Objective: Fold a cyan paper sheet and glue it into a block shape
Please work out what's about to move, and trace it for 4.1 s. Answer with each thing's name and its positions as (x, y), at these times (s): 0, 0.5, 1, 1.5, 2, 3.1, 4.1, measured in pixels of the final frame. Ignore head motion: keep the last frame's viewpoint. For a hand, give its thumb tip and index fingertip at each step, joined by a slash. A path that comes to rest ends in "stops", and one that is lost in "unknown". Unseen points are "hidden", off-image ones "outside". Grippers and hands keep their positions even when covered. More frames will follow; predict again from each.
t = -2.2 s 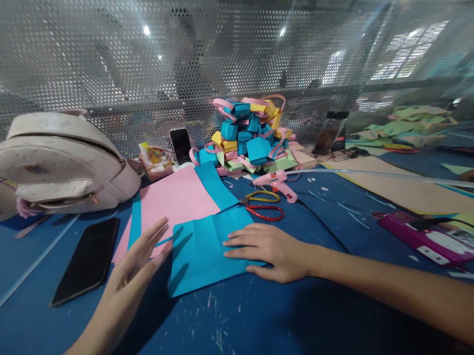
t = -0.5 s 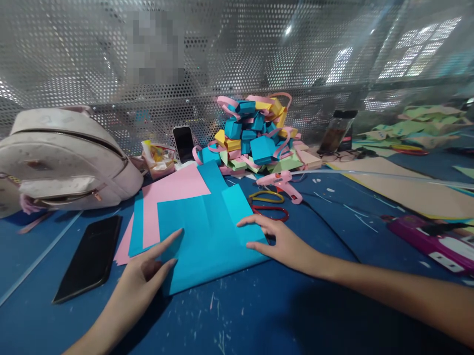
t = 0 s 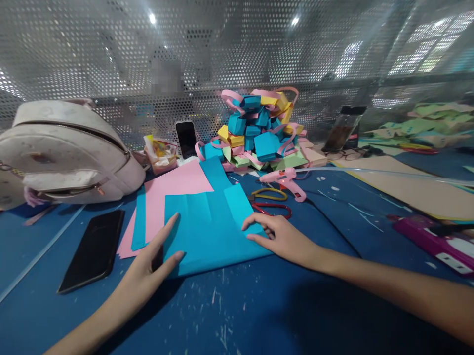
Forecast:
creased cyan paper sheet: (213, 232) (216, 237) (220, 242) (221, 239) (222, 241) (220, 242) (218, 243)
left hand: (182, 250)/(176, 215) (182, 248)/(181, 217) (180, 253)/(186, 223) (195, 287)/(219, 268) (195, 288)/(215, 270) (193, 290)/(217, 273) (204, 314)/(226, 286)
right hand: (249, 236)/(244, 231) (250, 236)/(253, 233) (258, 250)/(257, 245) (261, 249)/(253, 249) (259, 243)/(257, 245) (252, 288)/(232, 280) (250, 287)/(235, 282)

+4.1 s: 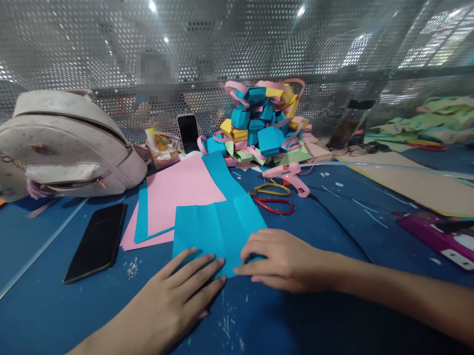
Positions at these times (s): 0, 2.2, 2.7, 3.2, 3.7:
creased cyan paper sheet: (221, 237) (215, 231) stops
left hand: (207, 305)/(229, 278) (181, 242)/(156, 202) (194, 267)/(190, 261) (190, 254)/(170, 274) (191, 262)/(167, 281)
right hand: (253, 280)/(237, 274) (258, 256)/(274, 251) (257, 239)/(273, 242) (257, 237)/(277, 238) (256, 238)/(270, 244)

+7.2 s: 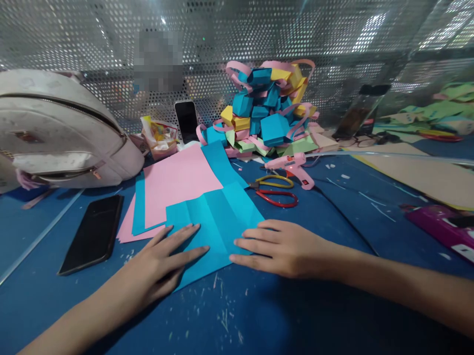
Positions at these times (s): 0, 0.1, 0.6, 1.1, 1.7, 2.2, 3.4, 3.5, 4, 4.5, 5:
creased cyan paper sheet: (216, 231) (216, 231) (214, 229) (209, 230) (209, 228) (203, 229) (212, 229) (212, 229) (210, 232) stops
left hand: (177, 260)/(208, 248) (178, 262)/(208, 252) (178, 266)/(206, 252) (176, 273)/(197, 256) (173, 271)/(194, 259) (176, 278)/(197, 267) (192, 289)/(213, 272) (192, 289)/(213, 272) (173, 272)/(190, 274) (172, 272)/(185, 278) (170, 276)/(186, 280)
right hand: (254, 257)/(233, 260) (254, 256)/(232, 260) (244, 263)/(220, 269) (219, 286)/(196, 283) (203, 291)/(179, 292) (221, 258)/(204, 261) (239, 277)/(218, 267) (238, 279)/(216, 268) (226, 297)/(201, 282) (199, 313)/(178, 296) (204, 314)/(183, 293)

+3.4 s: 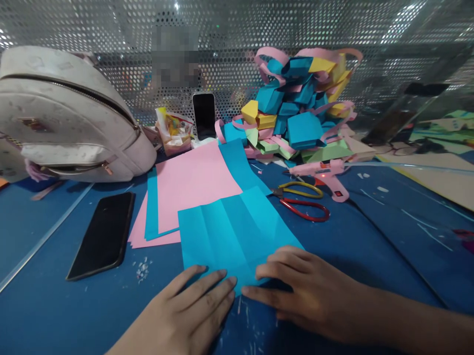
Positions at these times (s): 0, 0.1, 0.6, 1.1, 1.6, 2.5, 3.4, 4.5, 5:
left hand: (219, 318)/(242, 296) (218, 317)/(241, 296) (199, 297)/(216, 298) (197, 297)/(211, 304) (196, 302)/(212, 306) (225, 344)/(244, 300) (311, 329)/(307, 279) outside/(263, 331) unknown
right hand: (273, 307)/(246, 289) (272, 309)/(244, 291) (258, 330)/(227, 307) (229, 350)/(201, 323) (233, 350)/(207, 318) (327, 288)/(295, 271) (325, 291)/(302, 272) (335, 286)/(307, 279) (349, 279)/(318, 271)

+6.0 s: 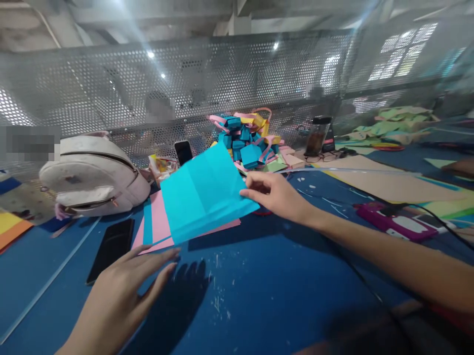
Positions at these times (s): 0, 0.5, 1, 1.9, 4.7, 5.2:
creased cyan paper sheet: (207, 195) (205, 219) (209, 238) (224, 253) (222, 256) (218, 235)
left hand: (174, 275)/(183, 255) (203, 241)/(196, 249) (200, 247)/(201, 238) (197, 253)/(184, 269) (159, 249)/(185, 227) (193, 231)/(195, 231)
right hand: (240, 192)/(254, 196) (210, 295)/(214, 276) (229, 237)/(228, 224) (259, 231)/(263, 219) (245, 229)/(236, 227) (239, 212)/(248, 219)

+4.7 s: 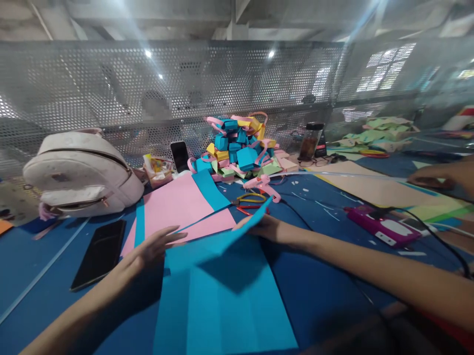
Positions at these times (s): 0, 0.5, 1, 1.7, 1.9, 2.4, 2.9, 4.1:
creased cyan paper sheet: (217, 258) (213, 237) (212, 234) (212, 237) (213, 237) (213, 240) (212, 241) (212, 245)
left hand: (152, 251)/(179, 229) (188, 233)/(190, 233) (186, 227)/(181, 231) (189, 231)/(184, 237) (188, 232)/(185, 236) (187, 229)/(181, 237) (189, 228)/(184, 231) (188, 233)/(184, 234)
right hand: (240, 231)/(231, 229) (235, 213)/(244, 221) (235, 215)/(251, 223) (235, 217)/(252, 227) (235, 217)/(253, 227) (235, 220)/(257, 229) (236, 219)/(257, 227) (234, 225)/(255, 235)

